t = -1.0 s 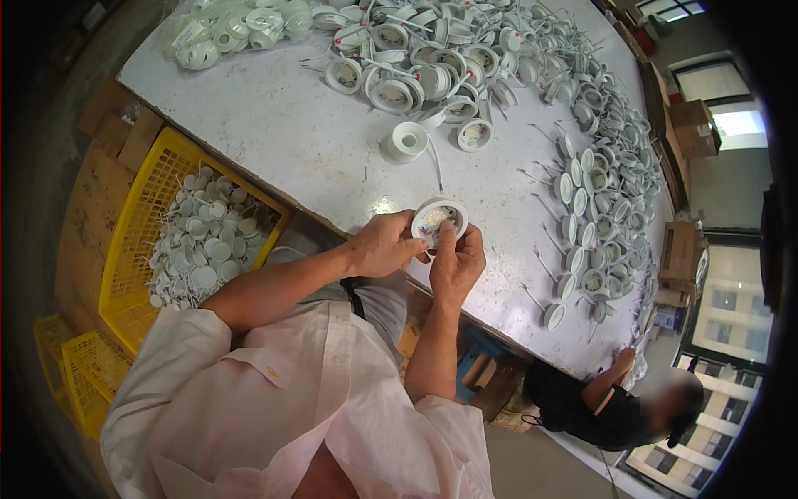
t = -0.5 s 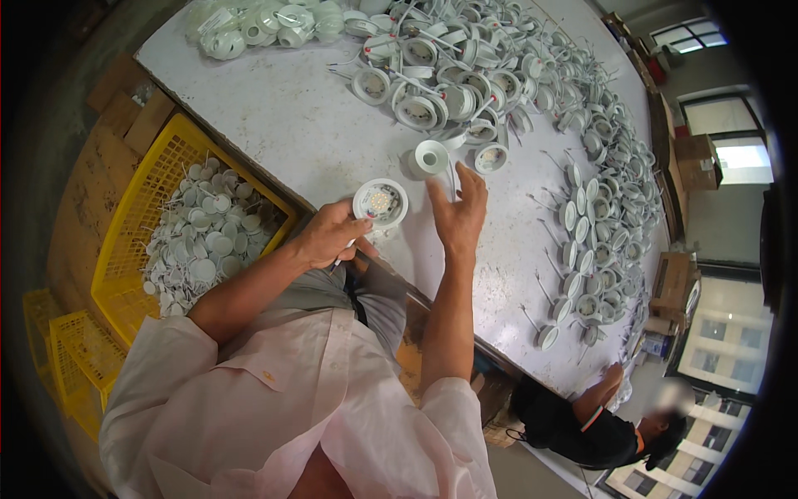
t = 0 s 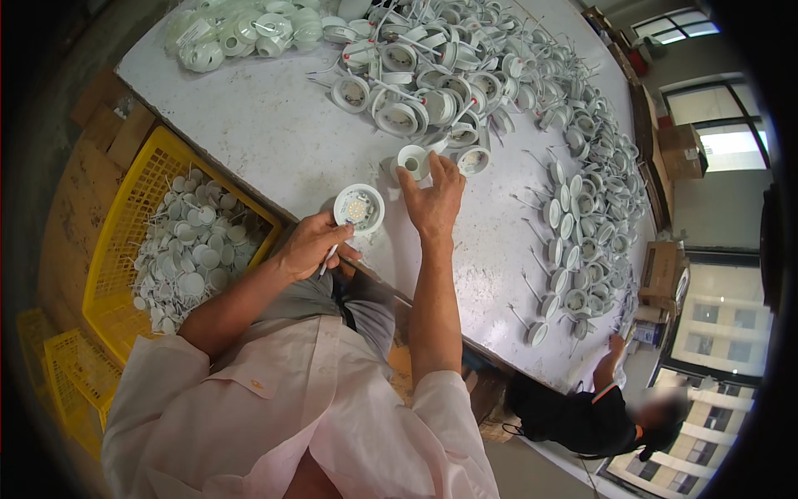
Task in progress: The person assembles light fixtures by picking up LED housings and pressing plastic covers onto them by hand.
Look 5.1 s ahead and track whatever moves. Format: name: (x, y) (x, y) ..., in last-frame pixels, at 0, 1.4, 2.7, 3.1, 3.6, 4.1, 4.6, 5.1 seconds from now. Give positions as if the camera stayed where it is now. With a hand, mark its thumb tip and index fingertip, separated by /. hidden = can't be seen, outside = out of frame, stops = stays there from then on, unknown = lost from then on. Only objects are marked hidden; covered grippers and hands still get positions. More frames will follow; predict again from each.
white round LED housing with wire: (359, 208) (383, 224) (379, 232) (379, 232) (378, 232) (382, 232) (408, 241) (524, 247)
white conical plastic cover: (413, 162) (381, 222) (378, 231) (378, 231) (377, 231) (380, 232) (407, 241) (525, 247)
left hand: (348, 228)/(357, 221) (371, 229)/(374, 228) (363, 235)/(361, 232) (364, 232)/(363, 232) (362, 230)/(361, 229) (367, 234)/(371, 230) (384, 247)/(389, 245) (414, 248)/(415, 243)
right hand: (400, 176)/(432, 157) (396, 221)/(400, 205) (385, 226)/(390, 216) (388, 227)/(391, 215) (385, 226)/(392, 219) (389, 229)/(395, 219) (385, 261)/(415, 221) (503, 253)/(528, 239)

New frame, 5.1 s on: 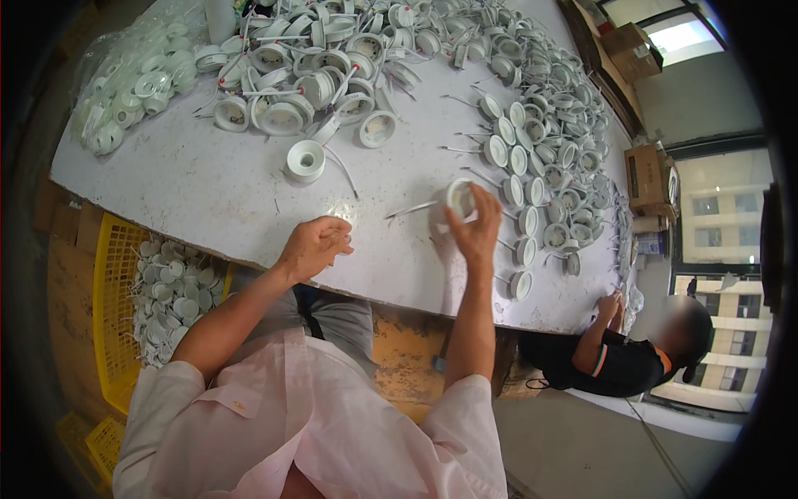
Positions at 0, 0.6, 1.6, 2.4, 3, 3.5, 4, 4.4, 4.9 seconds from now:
white round LED housing with wire: (460, 198) (483, 126) (491, 108) (483, 108) stops
white conical plastic cover: (463, 198) (484, 126) (492, 108) (484, 108) stops
white round LED housing with wire: (378, 128) (378, 128) (378, 128) (421, 212) (350, 274) (348, 251) (338, 247) (297, 236) (270, 220)
left hand: (344, 239)/(347, 232) (336, 259)/(343, 246) (336, 260)/(348, 246) (349, 250)/(357, 234) (343, 264)/(342, 277) (333, 274)/(343, 241) (326, 267)/(330, 249) (291, 256)/(300, 243) (270, 238)/(279, 227)
right hand: (447, 211)/(470, 187) (471, 131)/(490, 120) (479, 110)/(499, 103) (402, 228)/(443, 196) (370, 292)/(360, 252) (349, 268)/(370, 225) (346, 249)/(348, 226) (322, 227)/(330, 203) (303, 172)/(330, 138)

